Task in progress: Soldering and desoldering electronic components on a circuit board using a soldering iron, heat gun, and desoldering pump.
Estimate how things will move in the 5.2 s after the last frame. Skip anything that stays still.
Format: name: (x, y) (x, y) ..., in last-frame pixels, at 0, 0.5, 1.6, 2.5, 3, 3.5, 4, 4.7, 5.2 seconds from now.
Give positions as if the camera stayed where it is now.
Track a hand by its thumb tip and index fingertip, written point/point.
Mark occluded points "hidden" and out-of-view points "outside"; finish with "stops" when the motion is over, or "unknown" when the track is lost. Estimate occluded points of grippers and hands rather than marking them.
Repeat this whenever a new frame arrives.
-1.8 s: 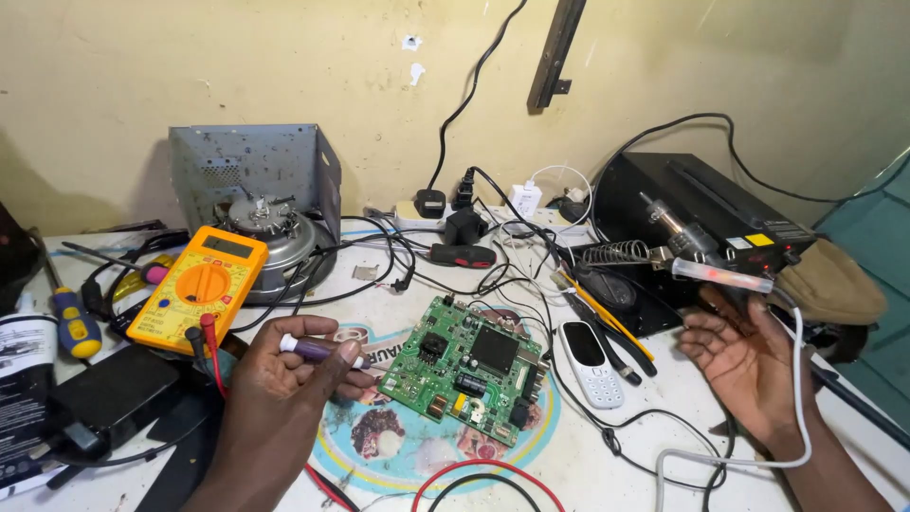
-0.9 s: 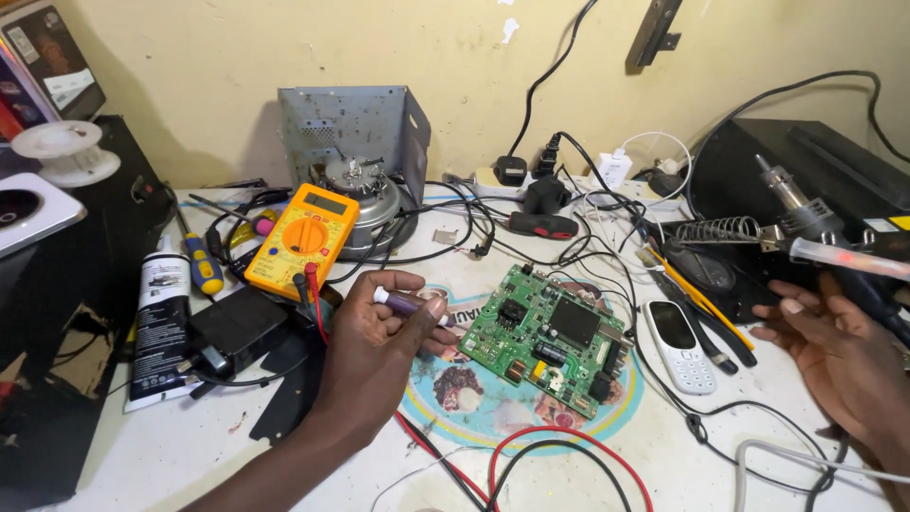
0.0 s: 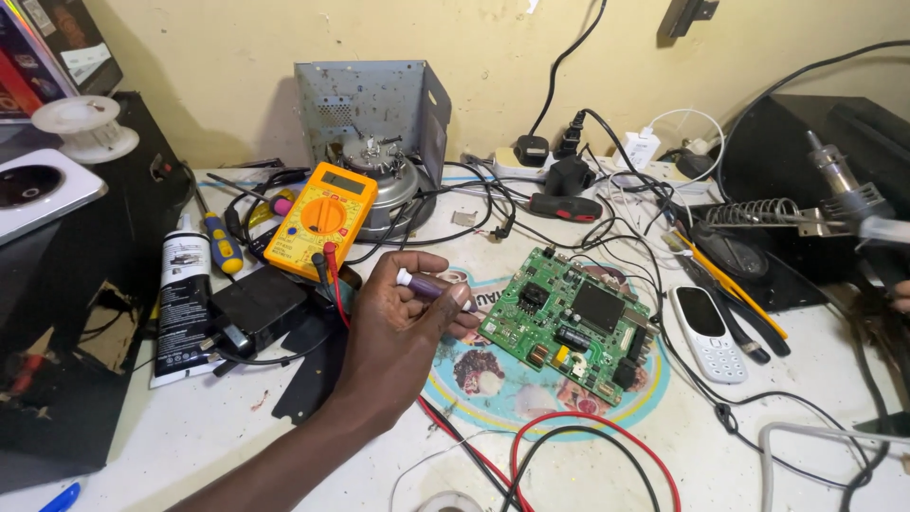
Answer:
soldering iron with translucent handle: (818, 197) (787, 149) (617, 282) (614, 284) (629, 274) (628, 279) (615, 288) (612, 289) (700, 255)
small purple screwdriver: (438, 292) (439, 289) (495, 319) (499, 322) (480, 303) (483, 310) (479, 317) (472, 314) (463, 302)
left hand: (463, 288)/(446, 270) (452, 284)/(445, 266) (483, 318)/(481, 291) (487, 319)/(483, 295) (498, 300)/(467, 273) (508, 298)/(462, 252) (490, 288)/(451, 257) (492, 278)/(466, 263) (495, 296)/(475, 297)

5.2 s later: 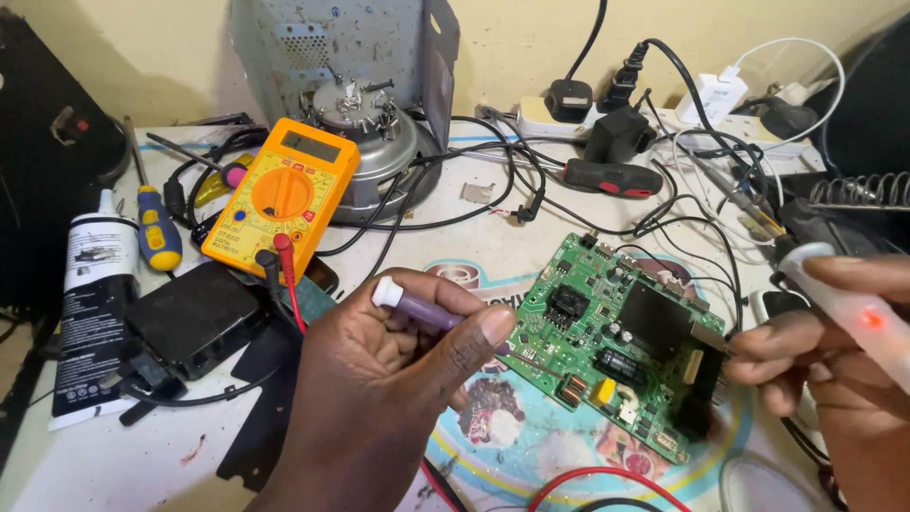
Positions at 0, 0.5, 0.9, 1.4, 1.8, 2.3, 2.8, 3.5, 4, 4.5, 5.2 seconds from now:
soldering iron with translucent handle: (796, 253) (843, 232) (767, 321) (751, 318) (728, 334) (749, 337) (739, 339) (737, 339) (735, 338) (728, 334) (727, 335)
small purple screwdriver: (458, 326) (459, 310) (470, 318) (470, 317) (467, 304) (490, 295) (479, 284) (474, 276) stops
left hand: (503, 319)/(476, 316) (487, 332)/(489, 306) (494, 332)/(489, 332) (499, 338)/(485, 314) (494, 322)/(484, 300) (516, 306)/(504, 322) (502, 294)/(497, 307) (497, 284)/(485, 312) (499, 280)/(489, 306) stops
right hand: (859, 334)/(818, 262) outside/(872, 288) (807, 322)/(793, 299) (809, 287)/(735, 300) (765, 308)/(755, 327) (792, 311)/(766, 319) (776, 302)/(778, 313) (768, 304)/(768, 306) (765, 295)/(764, 302) (761, 305)/(760, 306) (756, 298)/(756, 305)

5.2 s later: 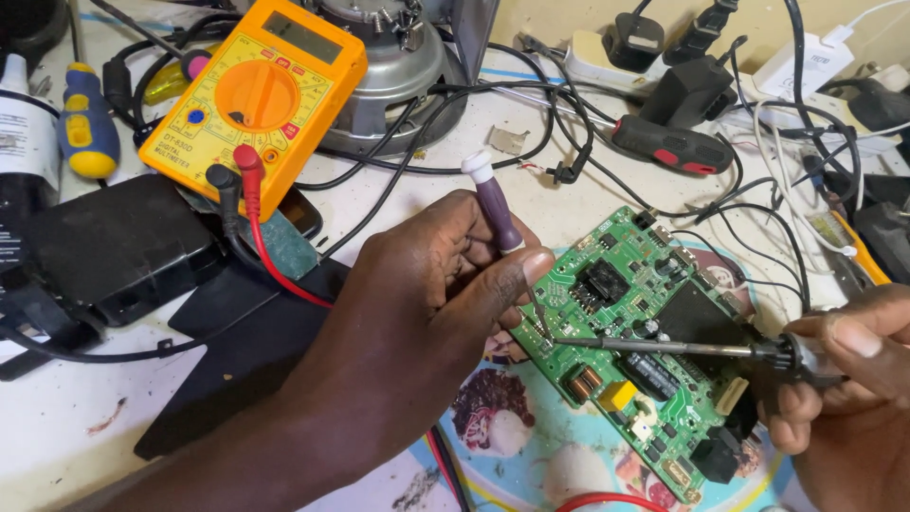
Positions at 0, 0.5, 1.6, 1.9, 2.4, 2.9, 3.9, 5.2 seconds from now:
soldering iron with translucent handle: (782, 356) (780, 355) (782, 353) (788, 350) (790, 356) (794, 355) (882, 339) outside
small purple screwdriver: (508, 239) (509, 241) (509, 240) (505, 238) (510, 244) (509, 243) (490, 235) (469, 276)
left hand: (537, 254)/(519, 283) (537, 257)/(521, 284) (538, 254)/(521, 283) (534, 255)/(521, 279) (534, 255)/(521, 285) (536, 253)/(521, 283) (519, 244)/(525, 261) (485, 303)/(475, 208)
right hand: (830, 319)/(826, 327) (832, 322)/(820, 328) (832, 325)/(830, 333) (838, 316)/(832, 322) (842, 315)/(833, 322) (847, 325)/(836, 326) (848, 376)/(864, 307) outside

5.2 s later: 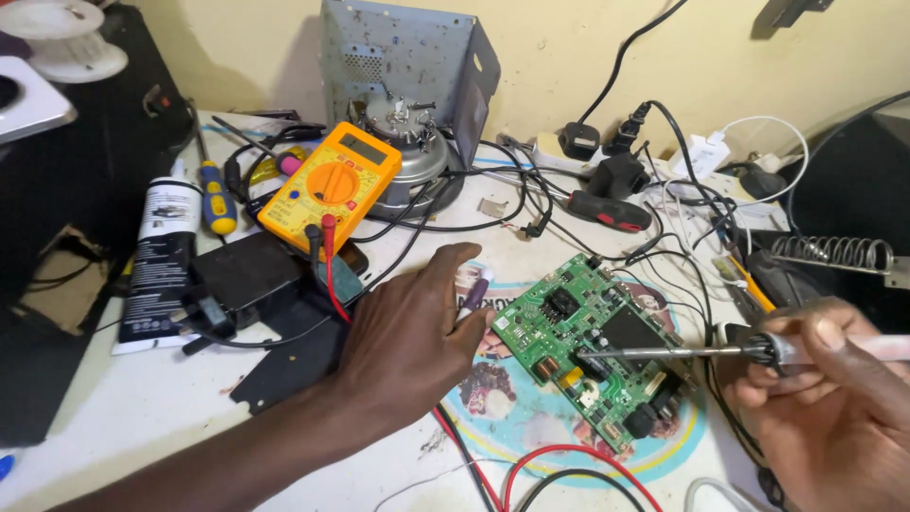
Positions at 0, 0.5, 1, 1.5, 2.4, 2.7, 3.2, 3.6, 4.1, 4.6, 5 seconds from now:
soldering iron with translucent handle: (761, 350) (836, 307) outside (829, 319) (609, 298) (586, 274) (613, 260) (670, 264) (720, 286) (585, 335) (618, 313)
green circuit board: (597, 351) (597, 351) (597, 351) (597, 351) (597, 351) (597, 351) (597, 351) (597, 351) (597, 351) (588, 332) (584, 323)
flat brown abrasive strip: hidden hidden hidden hidden (484, 262) (480, 269) (475, 257) (470, 250) (455, 257) stops
thin solder wire: (434, 476) (434, 476) (434, 476) (434, 476) (434, 476) (434, 476) (434, 476) (434, 476) (442, 453) (450, 430) (457, 411)
left hand: (485, 316)/(476, 253) (396, 166)/(417, 143) (453, 306)/(469, 275) (332, 284)/(343, 283) (443, 251)/(452, 244) (444, 252)/(449, 236) (438, 244)/(446, 233) (433, 231)/(445, 217) outside/(458, 455) (483, 495)/(472, 463) (430, 430)/(463, 400)
right hand: (819, 327)/(795, 337) (859, 327)/(860, 293) outside (896, 296)/(889, 314) (594, 305)/(596, 283) (583, 286)/(591, 289) (611, 266)/(627, 276) (693, 278)/(692, 253) (825, 258)/(729, 263) (578, 392)/(561, 343) (645, 383)/(608, 328)

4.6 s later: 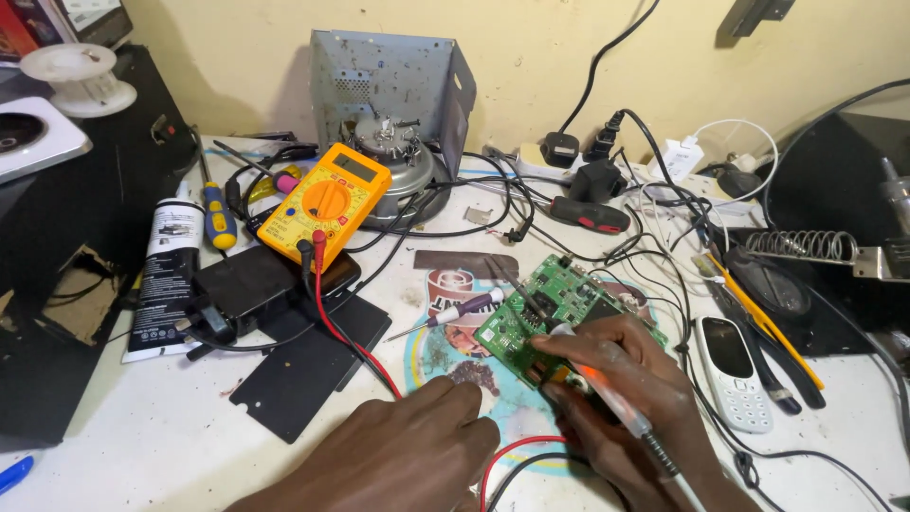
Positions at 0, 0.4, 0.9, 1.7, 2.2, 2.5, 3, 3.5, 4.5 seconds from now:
soldering iron with translucent handle: (557, 331) (591, 310) (641, 306) (792, 351) (789, 437) (810, 458) (793, 447) (751, 424) (748, 413)
thin solder wire: (432, 425) (439, 406) (482, 354) (531, 349) hidden hidden hidden hidden hidden
left hand: (471, 488)/(460, 458) (415, 425)/(449, 398) (513, 350)/(485, 382) (535, 349)/(547, 343) (541, 360)/(546, 362) (533, 366)/(517, 383) (531, 367)/(511, 388) (534, 364)/(515, 382) (531, 370)/(512, 391)
right hand: (553, 385)/(535, 339) (619, 375)/(581, 324) (632, 363)/(630, 318) (859, 372)/(796, 366) (770, 431)/(791, 422) (801, 445)/(816, 474) (780, 416)/(800, 459) (794, 422)/(766, 392) (782, 403)/(757, 386)

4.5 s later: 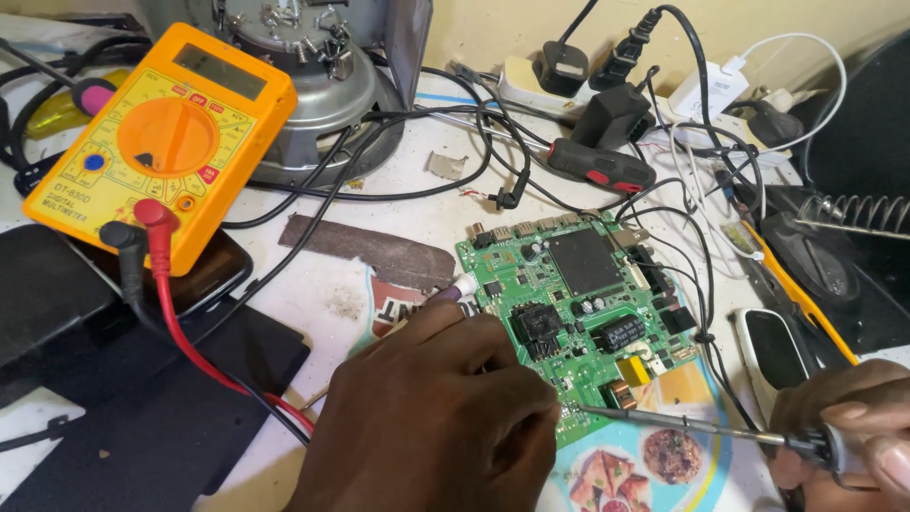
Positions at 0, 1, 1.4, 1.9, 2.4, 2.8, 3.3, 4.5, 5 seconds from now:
soldering iron with translucent handle: (819, 447) (804, 435) (801, 437) (786, 431) (774, 441) (787, 428) (827, 424) (815, 423) (742, 413)
left hand: (529, 403)/(504, 445) (539, 405)/(514, 434) (537, 411)/(517, 435) (539, 400)/(518, 422) (535, 389)/(521, 398) (526, 384)/(519, 402) (483, 387)/(552, 341) (499, 419)/(510, 429) (486, 432)/(520, 412)
right hand: (876, 441)/(832, 410) (863, 429)/(820, 402) (855, 430)/(814, 401) (850, 434)/(800, 400) (843, 436)/(797, 399) (854, 435)/(800, 395) (892, 406)/(833, 388) (891, 404)/(865, 409) (822, 405)/(773, 387)

